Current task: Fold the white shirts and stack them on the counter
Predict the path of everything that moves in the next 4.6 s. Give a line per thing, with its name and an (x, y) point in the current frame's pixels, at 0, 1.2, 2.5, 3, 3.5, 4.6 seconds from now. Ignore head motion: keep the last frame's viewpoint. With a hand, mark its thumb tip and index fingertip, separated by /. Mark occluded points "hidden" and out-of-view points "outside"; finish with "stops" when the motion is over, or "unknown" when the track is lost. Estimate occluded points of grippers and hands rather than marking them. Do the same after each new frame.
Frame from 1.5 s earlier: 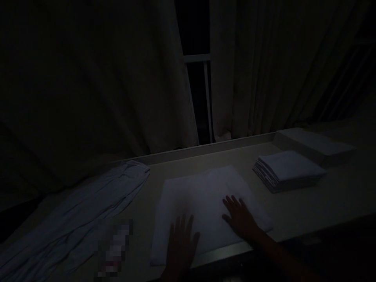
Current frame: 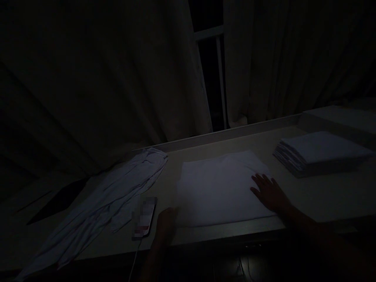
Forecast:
left hand: (181, 206)/(179, 216) (180, 215)/(175, 211) (178, 220)/(171, 214) (177, 226)/(172, 216) (176, 222)/(170, 217) (175, 225)/(170, 225)
right hand: (253, 190)/(253, 177) (194, 218)/(195, 198) (297, 208)/(294, 201) unknown

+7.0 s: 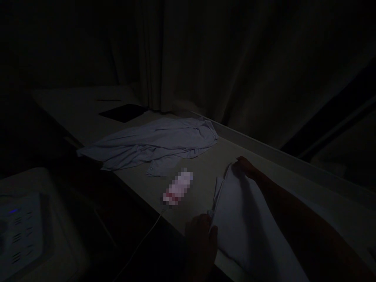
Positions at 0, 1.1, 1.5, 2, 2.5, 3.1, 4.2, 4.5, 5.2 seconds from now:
partly folded white shirt: (258, 231) (258, 228) (280, 234) (282, 230) stops
left hand: (210, 227)/(212, 222) (208, 226)/(211, 224) (206, 223)/(210, 221) (217, 242)/(218, 220) (218, 246)/(217, 219) (218, 244)/(217, 218) (230, 219)/(232, 202) (257, 246)/(260, 228) outside
right hand: (234, 164)/(235, 161) (227, 160)/(232, 157) (225, 211)/(220, 200) (221, 222)/(214, 207) (218, 179)/(218, 168) (226, 176)/(226, 164) outside/(308, 255) outside/(316, 256) outside

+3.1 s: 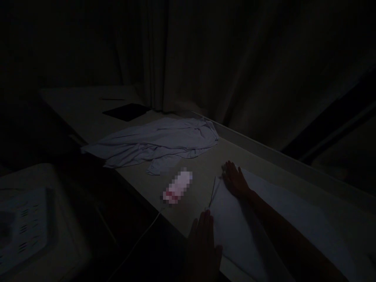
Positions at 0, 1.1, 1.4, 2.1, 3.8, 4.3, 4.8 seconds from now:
partly folded white shirt: (276, 231) (276, 231) (276, 231) (276, 231) hidden (282, 232) (290, 235)
left hand: (215, 244)/(215, 218) (228, 219)/(230, 202) (254, 247)/(257, 229) outside outside outside outside
right hand: (225, 176)/(225, 165) outside/(304, 257) outside/(313, 259) outside unknown

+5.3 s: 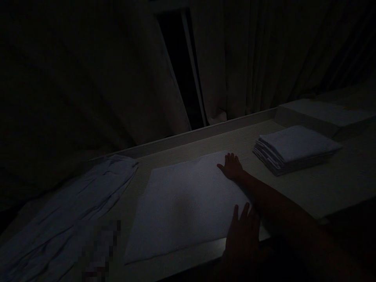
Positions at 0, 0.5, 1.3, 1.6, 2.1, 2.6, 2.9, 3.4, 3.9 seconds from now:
right hand: (218, 164)/(226, 156) (224, 155)/(225, 151) (227, 146)/(226, 146) (232, 153)/(230, 147) (239, 220)/(234, 203) (201, 233)/(195, 215) (159, 252)/(160, 226) (229, 211)/(227, 192) (249, 207)/(247, 189)

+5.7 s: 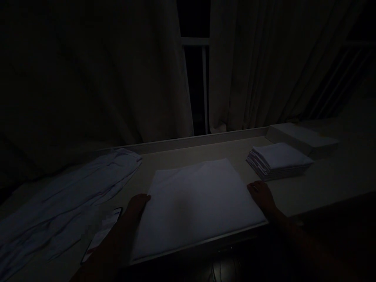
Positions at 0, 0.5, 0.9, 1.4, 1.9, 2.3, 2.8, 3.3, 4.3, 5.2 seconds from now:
left hand: (153, 189)/(148, 187) (141, 194)/(142, 195) (150, 214)/(147, 203) (156, 228)/(151, 212) (159, 225)/(152, 209) (162, 228)/(155, 210) (162, 228)/(155, 210) (201, 224)/(195, 204) unknown
right hand: (249, 186)/(249, 188) (250, 186)/(249, 188) (248, 187)/(249, 188) (246, 190)/(249, 187) (235, 188)/(237, 181) (166, 238)/(167, 216) (237, 210)/(234, 194) unknown

